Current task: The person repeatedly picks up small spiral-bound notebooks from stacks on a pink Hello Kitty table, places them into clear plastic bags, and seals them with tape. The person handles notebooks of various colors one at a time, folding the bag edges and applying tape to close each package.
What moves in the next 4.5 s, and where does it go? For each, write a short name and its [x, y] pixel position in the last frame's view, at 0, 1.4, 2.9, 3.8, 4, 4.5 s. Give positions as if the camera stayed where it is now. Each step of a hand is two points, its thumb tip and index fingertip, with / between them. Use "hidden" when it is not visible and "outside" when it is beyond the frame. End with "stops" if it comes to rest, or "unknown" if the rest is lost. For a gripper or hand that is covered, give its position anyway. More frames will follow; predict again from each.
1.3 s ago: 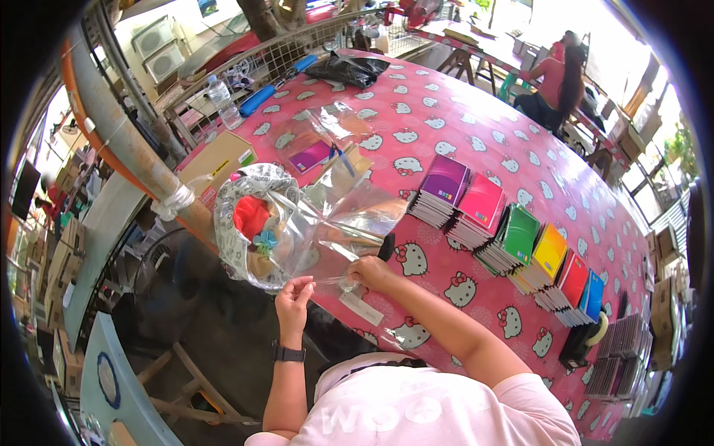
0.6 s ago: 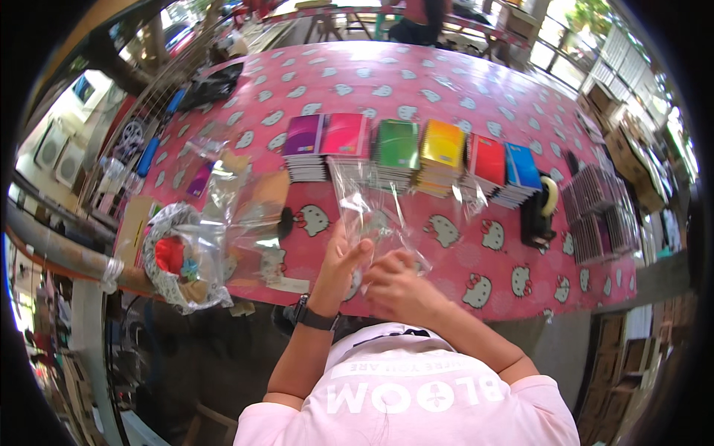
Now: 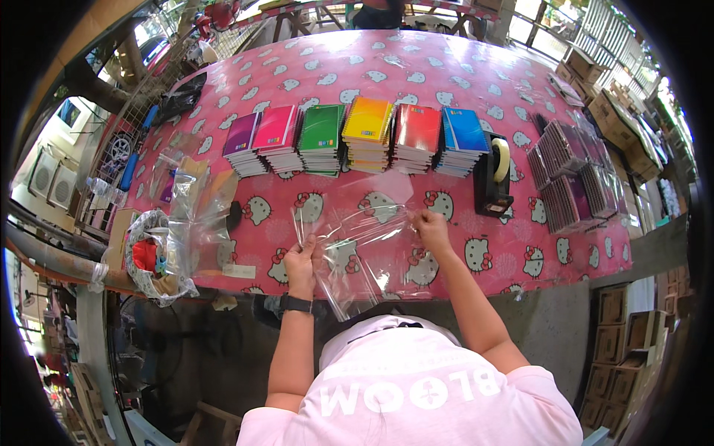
clear plastic wrapper: [363, 243] [299, 209] [383, 270] stops
purple spiral notebook: [240, 134] [240, 134] [242, 138] [320, 234] [323, 255] [315, 232]
pink spiral notebook: [276, 127] [276, 127] [276, 127] [289, 171] [324, 225] [341, 234]
left hand: [310, 236]/[314, 239] [315, 207]/[338, 207] [259, 235]/[249, 218] [313, 228]/[324, 225] [318, 234]/[324, 229] [332, 246]/[332, 237]
right hand: [407, 216]/[411, 222] [339, 203]/[341, 204] [246, 157]/[242, 149] [313, 169]/[315, 150] [342, 237]/[351, 226] [313, 151]/[311, 131]

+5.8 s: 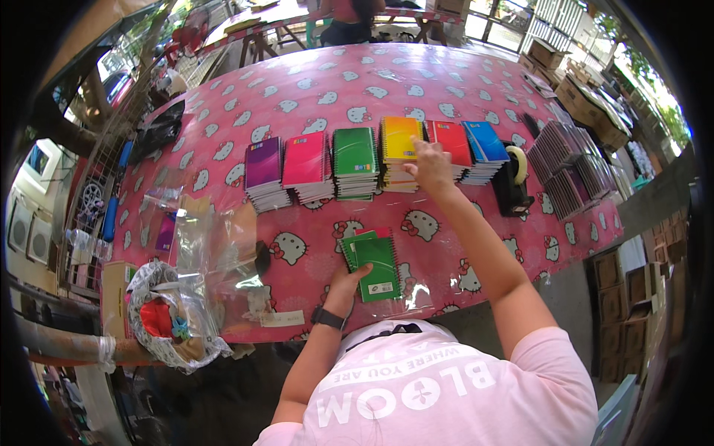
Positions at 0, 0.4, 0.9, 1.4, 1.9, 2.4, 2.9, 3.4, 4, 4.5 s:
green spiral notebook: [376, 269] [376, 268] [362, 240] [383, 239] hidden hidden hidden hidden hidden hidden
yellow spiral notebook: [402, 138] [402, 138] [375, 273] [396, 271] [395, 269] [411, 269] [415, 268] [420, 282] hidden hidden
red spiral notebook: [451, 142] [451, 142] [451, 142] [446, 137] [448, 135] [392, 266] [395, 265] [415, 253] hidden hidden
blue spiral notebook: [485, 142] [485, 142] [485, 142] [485, 142] [485, 142] [485, 142] [487, 127] [393, 261] [394, 256] [385, 258]
left hand: [370, 266]/[369, 260] [368, 264]/[369, 260] [367, 269]/[365, 264] [389, 264]/[383, 259] [380, 259]/[376, 255] [387, 263]/[374, 249] [383, 262]/[374, 249] [370, 258]/[393, 254] [397, 271]/[372, 225] [387, 272]/[364, 241]
right hand: [407, 165]/[409, 149] [419, 146]/[417, 139] [387, 195]/[389, 181] [442, 162]/[424, 147] [454, 135]/[456, 124] [446, 174]/[453, 171] [501, 129]/[501, 124] [409, 271]/[418, 241] [400, 273]/[396, 223] [392, 269]/[387, 232]

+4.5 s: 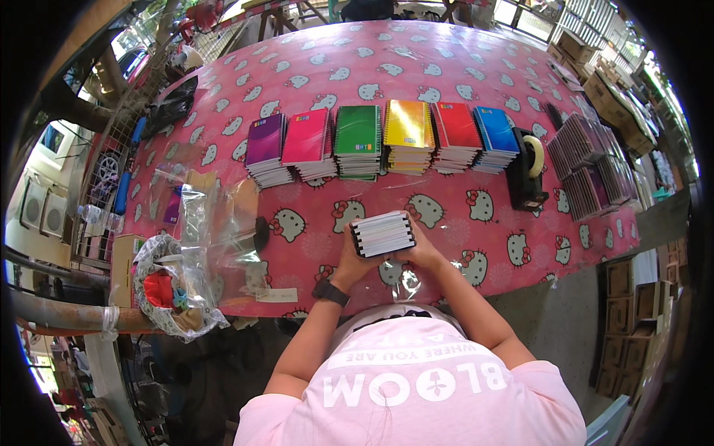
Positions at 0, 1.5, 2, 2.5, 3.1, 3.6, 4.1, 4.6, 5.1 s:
clear plastic wrapper: [393, 271] [415, 256] [384, 242] [381, 252] [358, 249] [380, 245] [389, 246] stops
left hand: [387, 256]/[364, 222] [361, 249]/[350, 237] [386, 248]/[357, 225] [382, 243]/[361, 224] [334, 263]/[327, 257] [376, 261]/[372, 248] [348, 196]/[347, 185] [377, 252]/[369, 217] [389, 257]/[389, 221]
right hand: [391, 253]/[389, 214] [446, 235]/[448, 228] [391, 288]/[381, 272] [395, 245]/[389, 220] [396, 245]/[387, 221] [379, 241]/[387, 238] [388, 240]/[393, 240] [401, 266]/[395, 224] [387, 272]/[392, 208]

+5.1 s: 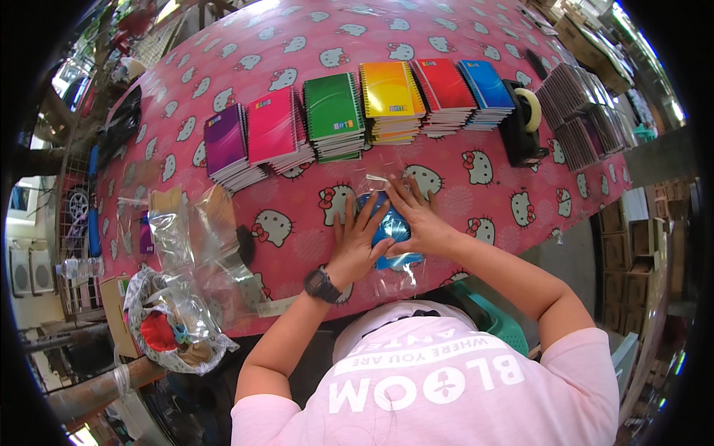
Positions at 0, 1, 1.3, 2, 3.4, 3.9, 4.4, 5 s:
clear plastic wrapper: [388, 232] [390, 229] [390, 228] [390, 229] [373, 208] [372, 215] stops
blue spiral notebook: [387, 229] [389, 225] [390, 224] [390, 225] [374, 220] stops
right hand: [391, 257]/[385, 186] [531, 160]/[538, 154] [462, 177]/[467, 164] [421, 229]/[417, 216] [420, 259]/[382, 248] [413, 255]/[384, 234] [528, 135]/[530, 138] [408, 199]/[415, 202]

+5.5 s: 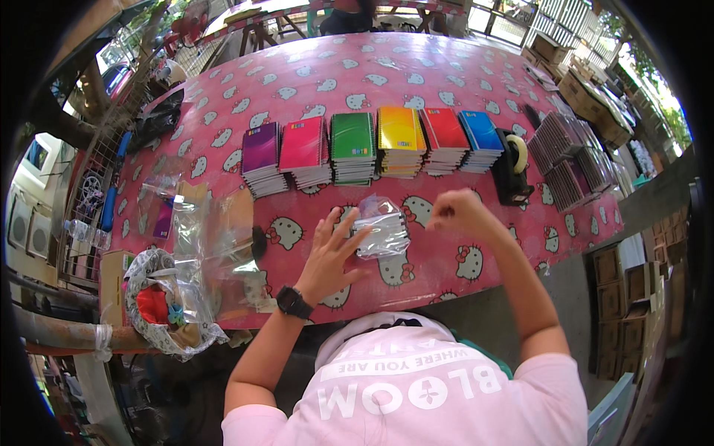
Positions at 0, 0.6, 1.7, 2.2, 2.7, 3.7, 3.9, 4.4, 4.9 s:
clear plastic wrapper: [379, 227] [374, 229] [375, 240] [366, 236] [367, 240] [368, 242] [371, 239] stops
blue spiral notebook: [380, 235] [375, 233] [375, 241] [367, 240] [369, 243] [368, 245] [372, 242] stops
left hand: [365, 272]/[373, 229] [373, 252]/[356, 207] [373, 262]/[360, 217] [365, 242]/[361, 229] [401, 270]/[377, 241] [398, 275]/[376, 237] [401, 275]/[378, 235] [395, 270]/[388, 224] [377, 265]/[388, 214]
right hand: [421, 235]/[426, 220] [388, 188]/[383, 179] [386, 253]/[374, 229] [374, 242]/[375, 229] [379, 227]/[374, 218] [463, 202]/[464, 208] [383, 222]/[396, 216] [368, 235]/[377, 217] [391, 233]/[396, 227]

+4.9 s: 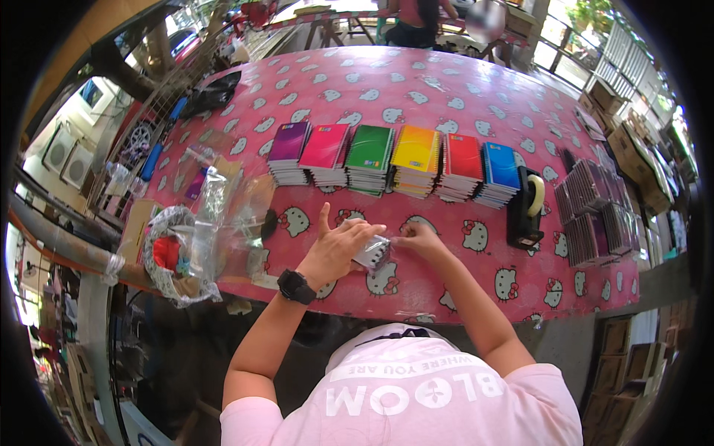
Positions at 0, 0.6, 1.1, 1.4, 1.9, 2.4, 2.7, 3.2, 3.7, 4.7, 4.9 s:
clear plastic wrapper: [370, 250] [426, 249] [435, 248] [423, 250] [425, 249] [431, 250] [426, 248] [422, 247] [427, 244] stops
blue spiral notebook: [370, 252] [426, 252] [434, 252] [423, 253] [423, 254] [430, 255] [425, 253] [420, 253] [424, 250] stops
left hand: [364, 270]/[381, 225] [419, 271]/[410, 218] [422, 256]/[427, 239] [380, 255]/[386, 244] [391, 290]/[415, 264] [418, 237]/[420, 211] [416, 214]/[418, 201] [373, 261]/[403, 252] [385, 271]/[426, 262] [395, 280]/[432, 260] [394, 281]/[430, 261]
right hand: [391, 246]/[399, 242] [429, 258]/[432, 226] [481, 244]/[473, 232] [459, 278]/[439, 263] [457, 286]/[430, 272] [465, 279]/[445, 246] [461, 280]/[442, 260] [450, 292]/[422, 273] [441, 287]/[424, 262] [459, 237]/[461, 248] [432, 245]/[442, 252]

